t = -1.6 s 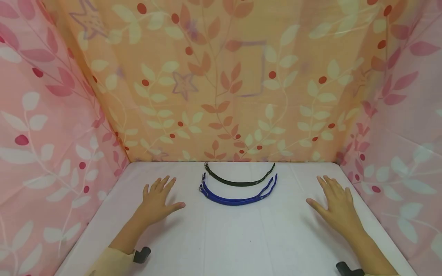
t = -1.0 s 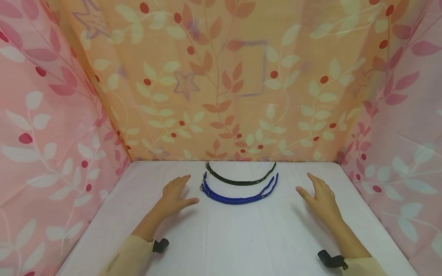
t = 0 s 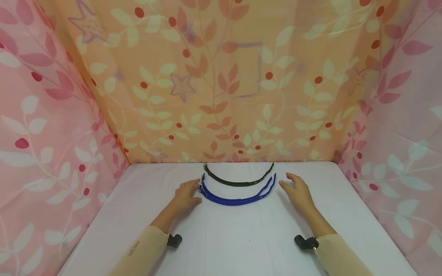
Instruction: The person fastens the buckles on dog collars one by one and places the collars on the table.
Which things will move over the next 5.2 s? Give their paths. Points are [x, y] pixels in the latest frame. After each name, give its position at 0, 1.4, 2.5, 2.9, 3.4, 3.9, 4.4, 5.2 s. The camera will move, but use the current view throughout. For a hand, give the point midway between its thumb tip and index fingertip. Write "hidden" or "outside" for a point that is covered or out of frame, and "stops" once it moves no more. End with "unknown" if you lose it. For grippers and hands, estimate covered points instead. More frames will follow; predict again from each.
blue dog collar: [236, 204] [239, 206] [241, 201] [244, 209] [245, 214] [243, 223] [245, 228] [247, 234]
left hand: [200, 190] [200, 192] [195, 182] [199, 185] [219, 195] [224, 204] [231, 210] [235, 213]
right hand: [284, 178] [278, 182] [281, 178] [278, 180] [263, 191] [254, 207] [253, 212] [250, 217]

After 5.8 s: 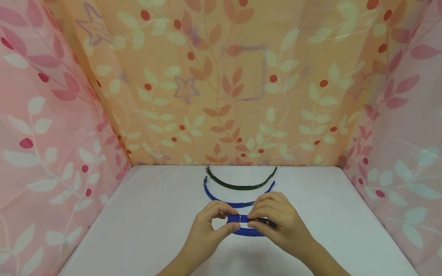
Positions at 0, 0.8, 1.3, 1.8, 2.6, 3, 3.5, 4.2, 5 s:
blue dog collar: [247, 232] [245, 238] [240, 240] [239, 237] [237, 237] [248, 236] [241, 240] [239, 242] [234, 239]
left hand: [238, 220] [237, 220] [238, 222] [231, 216] [226, 211] [242, 221] [241, 220] [238, 218] [233, 215]
right hand: [248, 223] [243, 224] [239, 224] [242, 222] [241, 222] [245, 219] [247, 216] [252, 209] [253, 214]

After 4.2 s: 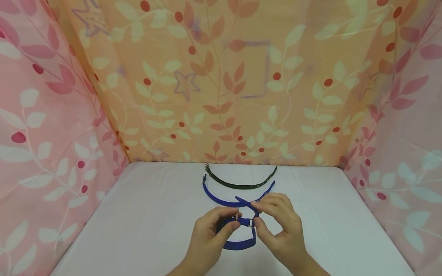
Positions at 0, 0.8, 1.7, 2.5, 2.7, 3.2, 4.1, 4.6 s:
blue dog collar: [239, 245] [234, 243] [235, 240] [237, 239] [238, 238] [245, 236] [243, 237] [239, 246]
left hand: [238, 220] [233, 217] [236, 219] [239, 222] [238, 221] [228, 216] [238, 222] [236, 220]
right hand: [253, 211] [254, 217] [250, 220] [240, 226] [242, 224] [248, 217] [254, 212] [248, 219]

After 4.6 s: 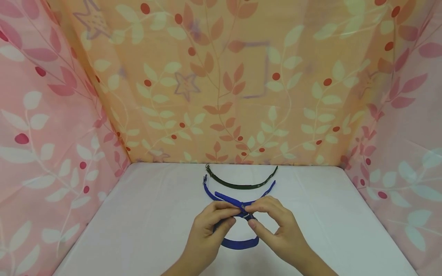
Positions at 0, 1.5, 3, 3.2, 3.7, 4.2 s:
blue dog collar: [239, 245] [235, 245] [236, 242] [239, 238] [237, 230] [241, 222]
left hand: [236, 219] [239, 223] [239, 222] [240, 224] [229, 215] [226, 208]
right hand: [248, 218] [245, 220] [247, 221] [246, 224] [251, 223] [258, 216]

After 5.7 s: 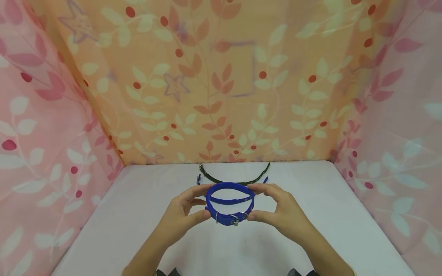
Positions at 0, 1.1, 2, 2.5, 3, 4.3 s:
blue dog collar: [230, 204] [178, 213] [168, 210] [168, 208] [169, 209] [166, 213]
left hand: [211, 200] [161, 213] [152, 210] [153, 209] [154, 211] [161, 203]
right hand: [246, 203] [192, 208] [178, 207] [177, 206] [179, 208] [206, 207]

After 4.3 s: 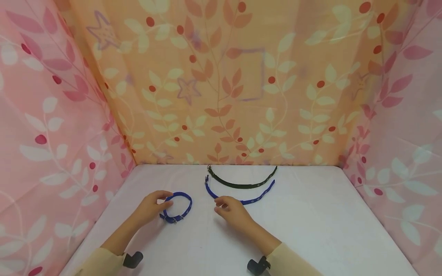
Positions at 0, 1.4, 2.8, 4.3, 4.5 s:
left hand: [171, 200] [198, 184] [204, 180] [199, 190] [198, 189]
right hand: [213, 206] [267, 186] [274, 181] [285, 187] [286, 186]

